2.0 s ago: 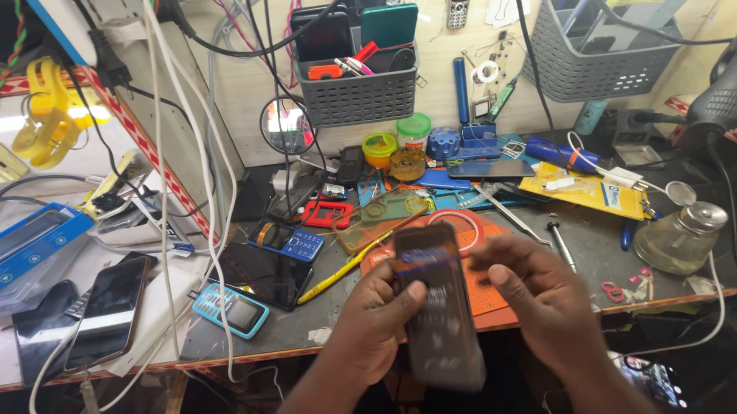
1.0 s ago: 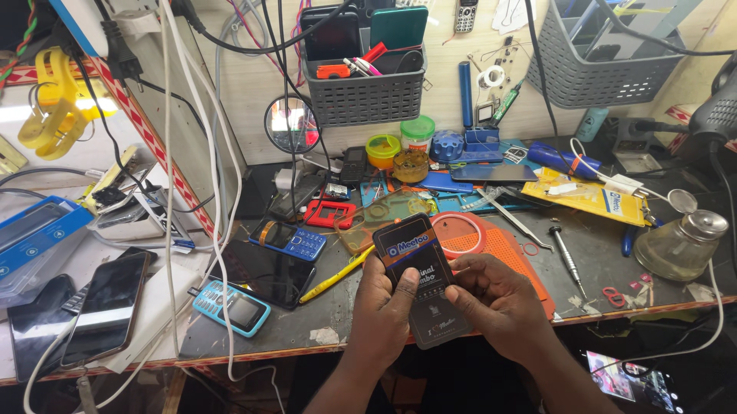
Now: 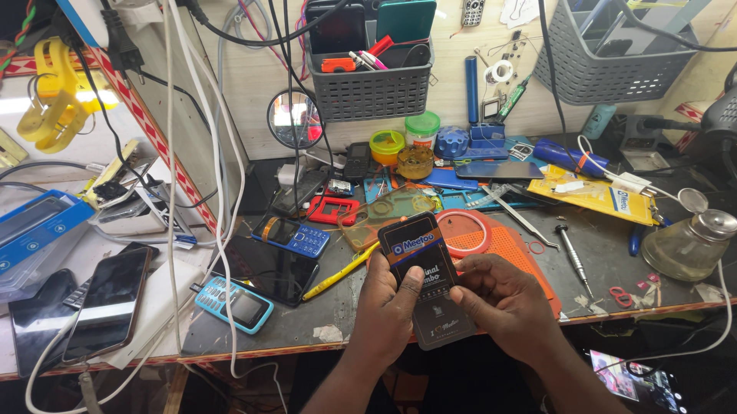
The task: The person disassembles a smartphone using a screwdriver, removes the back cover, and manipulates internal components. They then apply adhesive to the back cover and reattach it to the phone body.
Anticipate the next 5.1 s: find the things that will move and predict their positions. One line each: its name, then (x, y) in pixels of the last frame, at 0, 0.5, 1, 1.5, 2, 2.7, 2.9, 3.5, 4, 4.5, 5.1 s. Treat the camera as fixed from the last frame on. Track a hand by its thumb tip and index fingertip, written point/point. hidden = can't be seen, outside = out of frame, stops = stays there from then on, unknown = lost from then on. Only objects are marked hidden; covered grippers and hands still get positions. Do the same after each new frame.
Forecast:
smartphone with printed screen film: (426, 279) (425, 281) (425, 282) (426, 284) (431, 287) (416, 269) (412, 271) (412, 270) (422, 295) (432, 310) outside
left hand: (417, 270)/(414, 244) (418, 269)/(413, 243) (419, 269)/(414, 242) (420, 270)/(415, 244) (426, 280)/(421, 256) (397, 254)/(355, 215) (395, 254)/(360, 219) (394, 255)/(361, 223) (396, 279)/(365, 245) (397, 288)/(385, 260) outside
right hand: (457, 294)/(454, 271) (458, 294)/(453, 272) (459, 293)/(455, 270) (461, 294)/(456, 271) (468, 306)/(466, 277) (457, 322)/(439, 258) (457, 314)/(439, 259) (460, 304)/(444, 259) (465, 359)/(449, 317) (486, 367)/(473, 329) outside

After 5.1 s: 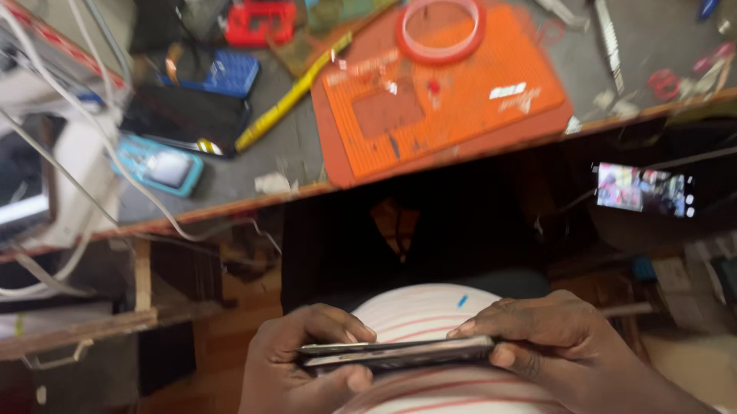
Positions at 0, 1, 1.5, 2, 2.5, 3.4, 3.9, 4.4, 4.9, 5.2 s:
smartphone with printed screen film: (397, 356) (410, 299) (404, 270) (383, 257) (456, 249) (457, 243) (392, 257) (393, 269) (378, 273) (382, 272)
grey phone back cover: (386, 344) (393, 257) (459, 214) (446, 91) stops
left hand: (366, 366)/(352, 332) (321, 305)/(333, 273) (329, 199)/(371, 181) (315, 214)/(306, 185) (297, 330)/(306, 251) (302, 303)/(308, 236) (289, 242)/(314, 207) (305, 258)/(326, 224) (324, 260)/(334, 237) (323, 266)/(335, 244)
right hand: (495, 352)/(462, 326) (496, 297)/(475, 283) (564, 241)/(553, 216) (487, 279)/(493, 183) (527, 230)/(505, 213) (535, 235)/(518, 217) (518, 283)/(474, 261) (494, 291)/(462, 282) (467, 308)/(433, 261) (458, 314)/(434, 260)

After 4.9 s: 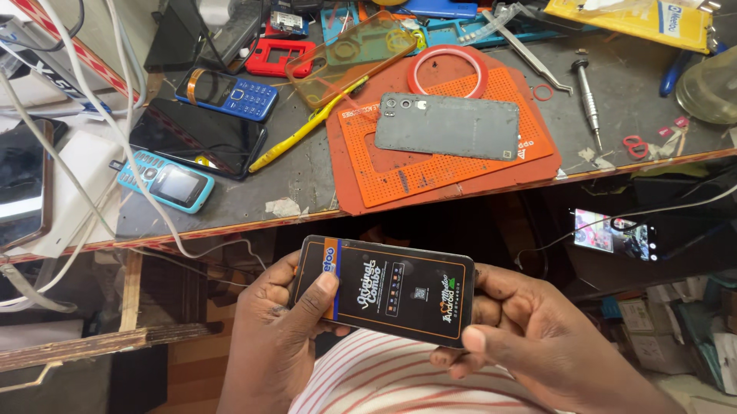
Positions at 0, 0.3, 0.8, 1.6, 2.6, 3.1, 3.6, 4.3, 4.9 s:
smartphone with printed screen film: (382, 291) (385, 291) (412, 300) (436, 311) (447, 326) (448, 329) (445, 325) (438, 315) (442, 294)
left hand: (330, 276)/(338, 256) (328, 283)/(337, 262) (424, 330)/(383, 250) (443, 328)/(420, 295) (456, 340)/(438, 319) (468, 355)/(442, 332) (462, 348)/(437, 331) (445, 330)/(428, 315) (441, 325)/(416, 275)
right hand: (471, 326)/(433, 283) (460, 332)/(434, 282) (468, 325)/(448, 275) (462, 327)/(474, 308) (462, 340)/(472, 306) (473, 354)/(495, 303) (482, 339)/(472, 308) (468, 331)/(457, 290) (456, 309)/(453, 281)

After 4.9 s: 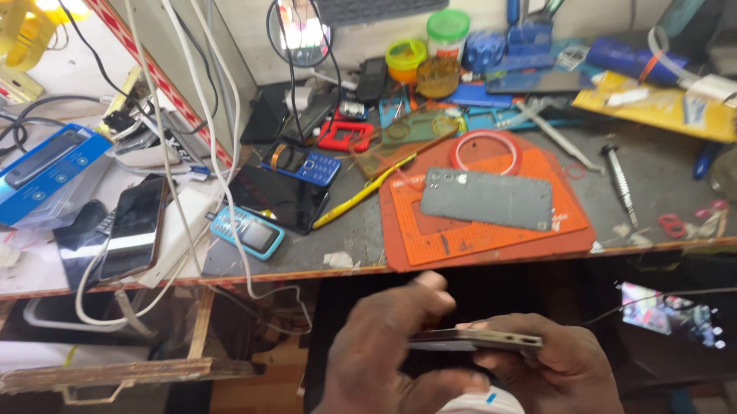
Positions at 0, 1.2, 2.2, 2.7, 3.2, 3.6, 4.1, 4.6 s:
smartphone with printed screen film: (472, 340) (461, 328) (454, 319) (472, 318) (462, 366) (424, 336) (370, 332) (371, 330)
grey phone back cover: (486, 199) (486, 199) (486, 199) (486, 199) (486, 199) (486, 199) (533, 182) (563, 252)
left hand: (469, 361)/(447, 315) (408, 353)/(392, 324) (413, 336)/(389, 312) (392, 371)/(372, 304) (398, 357)/(432, 333) (389, 364)/(422, 327) (311, 301)/(368, 295) (294, 264)/(383, 272)
right hand: (487, 360)/(485, 333) (515, 324)/(508, 304) (501, 314)/(488, 306) (521, 327)/(513, 304) (500, 399)/(475, 373) (489, 341)/(473, 244) (563, 203)/(569, 177) (550, 297)/(543, 240)

